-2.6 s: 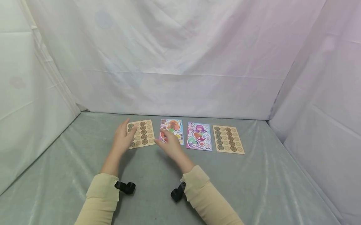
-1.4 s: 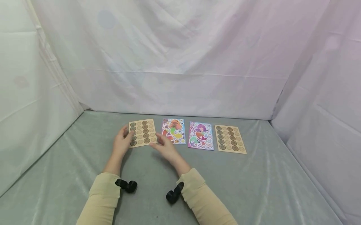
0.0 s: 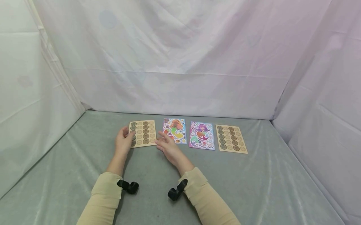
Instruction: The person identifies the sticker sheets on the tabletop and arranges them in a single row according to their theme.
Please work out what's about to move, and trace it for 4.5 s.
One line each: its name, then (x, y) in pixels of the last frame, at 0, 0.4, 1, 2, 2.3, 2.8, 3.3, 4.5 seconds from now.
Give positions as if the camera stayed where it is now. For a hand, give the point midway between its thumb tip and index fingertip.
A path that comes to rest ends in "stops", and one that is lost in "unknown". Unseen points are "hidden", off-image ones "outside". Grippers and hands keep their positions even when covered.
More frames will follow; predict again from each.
tan sheet of round stickers: (143, 134) (143, 134) (143, 134) (146, 132) (148, 133) (146, 132) (142, 133) (136, 149)
left hand: (128, 129) (127, 129) (127, 128) (130, 126) (132, 125) (130, 123) (126, 125) (120, 140)
right hand: (157, 137) (157, 137) (155, 138) (160, 136) (162, 135) (161, 134) (157, 135) (151, 150)

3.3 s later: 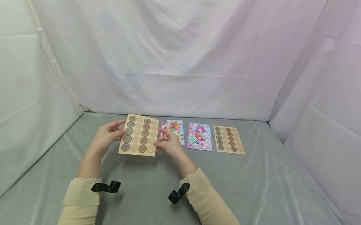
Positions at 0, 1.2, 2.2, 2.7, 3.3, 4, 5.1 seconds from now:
tan sheet of round stickers: (140, 134) (133, 149) (129, 164) (129, 167) (129, 169) stops
left hand: (124, 126) (118, 141) (114, 154) (114, 158) (115, 159) (117, 162) (118, 160)
right hand: (155, 136) (149, 151) (144, 161) (143, 164) (143, 166) stops

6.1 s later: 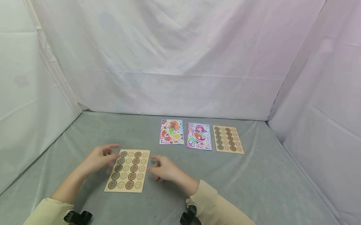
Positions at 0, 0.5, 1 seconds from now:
left hand: (120, 151) (126, 141) (134, 137)
right hand: (148, 165) (156, 157) (166, 151)

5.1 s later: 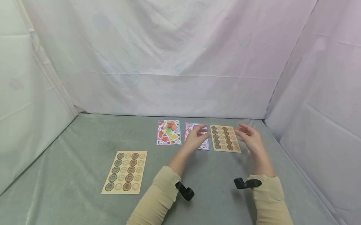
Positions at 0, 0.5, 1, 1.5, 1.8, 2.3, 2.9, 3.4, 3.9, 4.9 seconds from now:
left hand: (210, 130) (212, 132) (216, 135) (216, 139) (216, 141) (217, 143) (217, 142) (216, 141) (213, 140) (210, 138)
right hand: (240, 127) (240, 131) (240, 134) (240, 137) stops

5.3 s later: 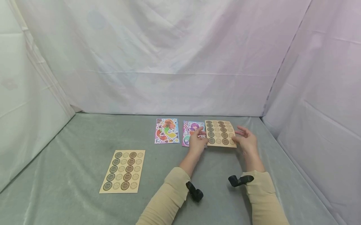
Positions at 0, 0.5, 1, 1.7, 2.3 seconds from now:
tan sheet of round stickers: (220, 133) (219, 132) (218, 130) (216, 126) (214, 124)
left hand: (207, 134) (205, 130) (203, 126) (202, 121) (200, 118)
right hand: (237, 133) (237, 130) (236, 127) (234, 123) (232, 123)

